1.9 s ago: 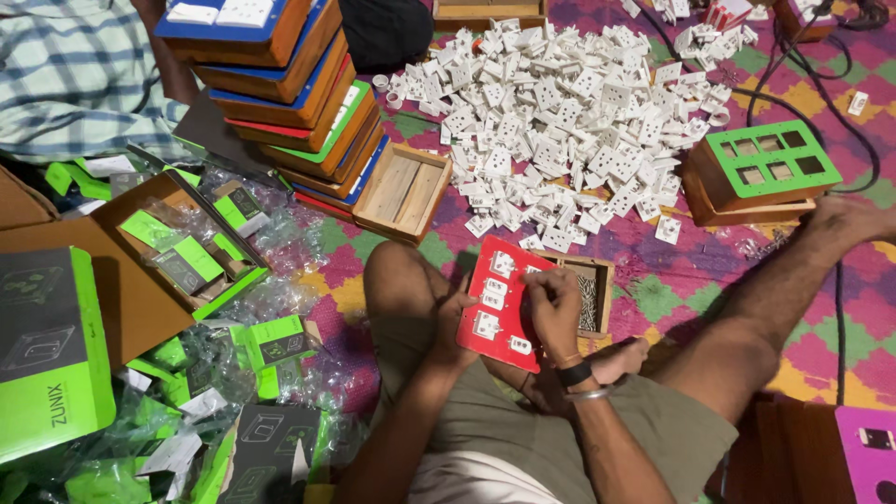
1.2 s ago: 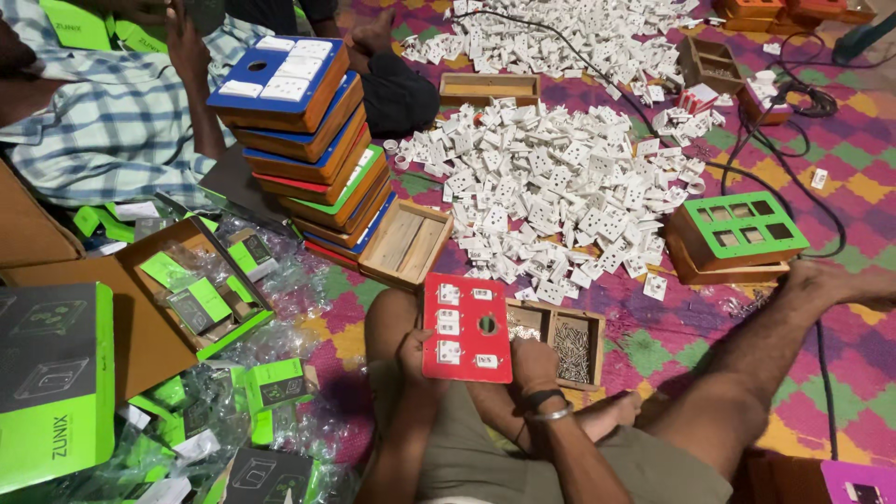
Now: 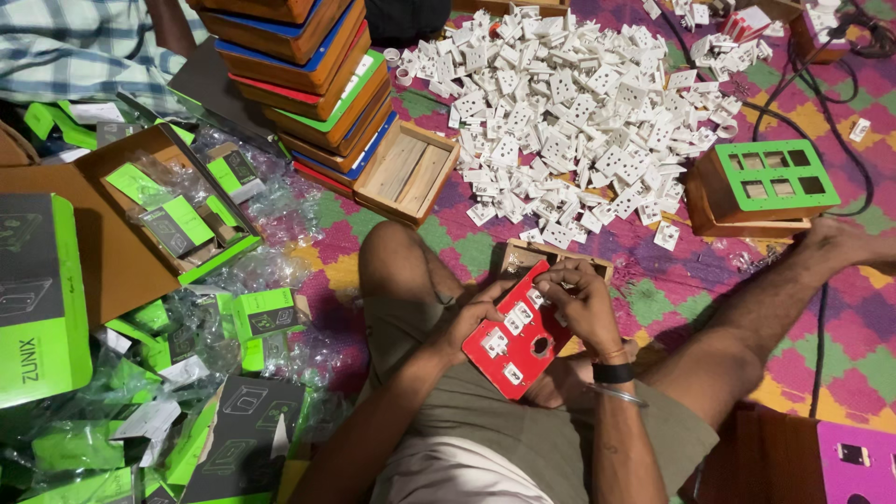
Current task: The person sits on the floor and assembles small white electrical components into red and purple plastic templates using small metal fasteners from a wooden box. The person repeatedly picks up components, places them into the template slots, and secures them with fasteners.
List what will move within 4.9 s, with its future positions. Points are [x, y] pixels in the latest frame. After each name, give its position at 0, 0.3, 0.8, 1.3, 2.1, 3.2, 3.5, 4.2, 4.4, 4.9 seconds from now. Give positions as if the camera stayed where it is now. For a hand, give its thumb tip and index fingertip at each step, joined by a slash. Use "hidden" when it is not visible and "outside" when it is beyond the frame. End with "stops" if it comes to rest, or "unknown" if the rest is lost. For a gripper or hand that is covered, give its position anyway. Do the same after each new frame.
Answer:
red faceplate with white switches: [519, 333] [519, 334] [514, 334] [515, 338] [506, 291] [415, 168] [414, 165] [398, 162] stops
purple faceplate with cutouts: [860, 466] [860, 466] [860, 466] [860, 466] hidden hidden hidden outside outside outside
open wooden switch box: [784, 459] [784, 459] [784, 459] [784, 459] [784, 459] [784, 459] [784, 459] [784, 459] [784, 459] [820, 483]
left hand: [496, 315]/[524, 285] [498, 316]/[524, 286] [498, 316]/[525, 286] [501, 320]/[527, 291] [464, 283]/[517, 278] [462, 195]/[426, 132] [473, 187]/[441, 136] [550, 254]/[550, 208] [609, 327]/[603, 274] [800, 497]/[760, 427]
right hand: [541, 286]/[541, 283] [541, 285]/[542, 281] [539, 281]/[546, 281] [547, 281]/[563, 274] [549, 267]/[541, 255] [587, 283]/[583, 280] [589, 279]/[584, 275] outside outside outside

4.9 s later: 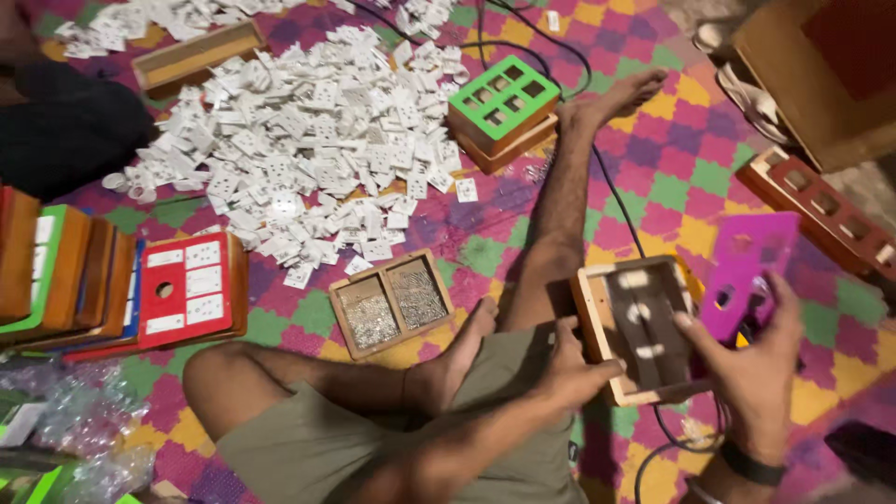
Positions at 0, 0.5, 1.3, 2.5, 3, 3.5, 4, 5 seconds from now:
purple faceplate with cutouts: [746, 276] hidden hidden [382, 370] [315, 277] [274, 219] [282, 221] [379, 253]
open wooden switch box: [643, 329] [223, 270] [177, 275] stops
left hand: [621, 362]/[580, 320] [177, 287]/[181, 272] [216, 300]/[167, 285] [303, 342]/[330, 304] [247, 290]/[284, 271] [197, 235]/[227, 214] [210, 226]/[242, 217] [275, 234]/[311, 228]
right hand: [684, 322]/[769, 278] [586, 317]/[602, 267] [560, 330]/[577, 273] [402, 308]/[397, 319] [368, 283]/[370, 296] [384, 223]/[385, 230] [339, 210]/[338, 207] [422, 244]/[416, 245]

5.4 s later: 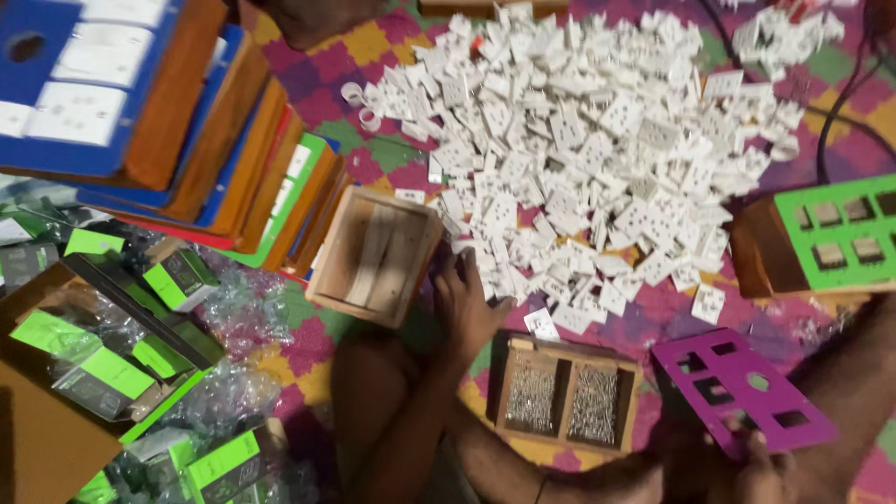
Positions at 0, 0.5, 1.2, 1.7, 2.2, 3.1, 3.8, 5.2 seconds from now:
purple faceplate with cutouts: [742, 392] [735, 387] [552, 338] [522, 277] [561, 307] [555, 307] [546, 296] [559, 307]
small white rectangular switch: hidden hidden hidden [620, 254] [551, 306] [518, 285] [509, 283] [521, 295]
left hand: [507, 303]/[469, 255] [565, 254]/[553, 206] [489, 320]/[500, 316] [473, 267]/[502, 261] [490, 281]/[527, 277] [511, 288]/[529, 276] [512, 285]/[523, 275] [516, 298]/[532, 287]
right hand: [758, 426]/[759, 412] [735, 419]/[740, 399] [658, 355]/[628, 347] [635, 264]/[635, 260] [564, 309]/[559, 297] [522, 290]/[525, 279] [586, 420]/[585, 392] [526, 318]/[541, 335]

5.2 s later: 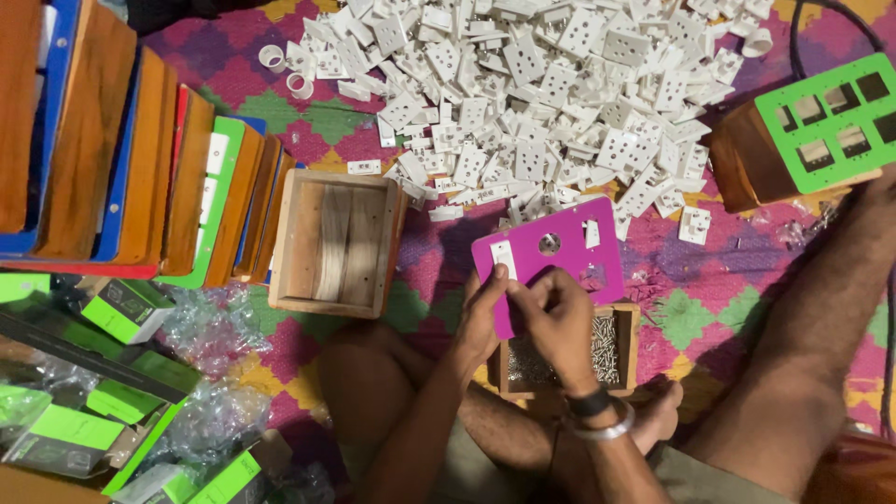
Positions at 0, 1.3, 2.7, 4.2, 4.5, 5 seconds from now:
purple faceplate with cutouts: [547, 266] [557, 276] [616, 329] [492, 198] [495, 200] [519, 212]
small white rectangular switch: [504, 260] [512, 265] [571, 312] [484, 254] [487, 256] [507, 267]
left hand: [500, 266]/[514, 248] [508, 267]/[526, 257] [562, 322]/[574, 284] [484, 266]/[473, 241] [488, 269]/[480, 243] [509, 282]/[493, 251]
right hand: [513, 285]/[533, 300] [557, 299]/[550, 289] [693, 368]/[701, 362] [550, 364]/[539, 316] [529, 377]/[524, 344] [542, 323]/[535, 324]

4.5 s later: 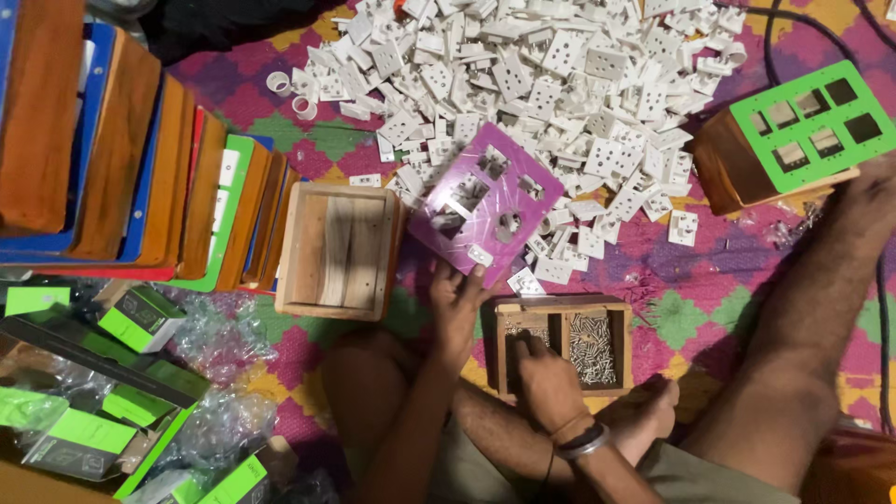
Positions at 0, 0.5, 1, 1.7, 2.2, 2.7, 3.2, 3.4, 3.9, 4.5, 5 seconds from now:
purple faceplate with cutouts: [486, 203] [509, 214] [520, 214] [516, 215] [522, 216] [512, 219] [513, 220] [497, 215] [500, 213] [498, 211] [415, 182]
small white rectangular switch: [480, 256] [500, 266] [508, 270] [505, 272] [508, 273] [503, 271] [502, 269] [492, 263] [495, 256] [491, 251] [417, 251]
left hand: [481, 268]/[473, 245] [501, 280]/[486, 252] [509, 284]/[501, 262] [508, 284]/[498, 266] [510, 285]/[500, 264] [504, 282]/[492, 256] [505, 282]/[494, 257] [493, 277]/[487, 253] [497, 268]/[487, 245] [491, 267]/[481, 245] [433, 266]/[405, 238]
right hand: [525, 373]/[519, 341] [533, 318]/[528, 319] [527, 284]/[522, 287] [519, 291]/[522, 281] [519, 291]/[528, 290] [533, 304]/[532, 277] [534, 332]/[523, 302] [620, 286]/[613, 276] [664, 230]/[676, 221] [642, 202]/[666, 180] [434, 286]/[424, 282]

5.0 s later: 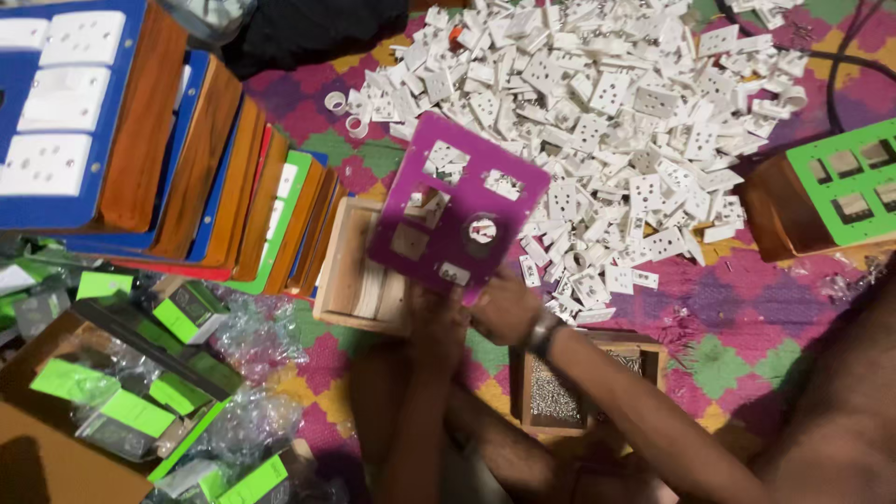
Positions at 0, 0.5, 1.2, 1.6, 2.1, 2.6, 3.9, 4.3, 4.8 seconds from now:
purple faceplate with cutouts: [458, 207] [462, 208] [538, 240] [571, 254] [587, 272] [614, 299] [618, 306] stops
small white rectangular switch: [454, 274] [457, 273] [521, 290] [549, 306] [560, 321] [580, 347] hidden hidden hidden
left hand: [468, 290]/[443, 261] [459, 296]/[462, 278] [520, 304]/[510, 270] [546, 320]/[540, 288] [556, 335]/[554, 309] [575, 363]/[575, 339] [569, 370]/[574, 337] [564, 369]/[570, 343] [567, 370]/[570, 344]
right hand: [466, 309]/[457, 304] [504, 278]/[479, 232] [606, 315]/[613, 305] [554, 414]/[559, 388] [553, 410]/[555, 398] [603, 358]/[602, 347] [586, 356]/[591, 350] [585, 350]/[593, 355] [584, 357]/[592, 358]

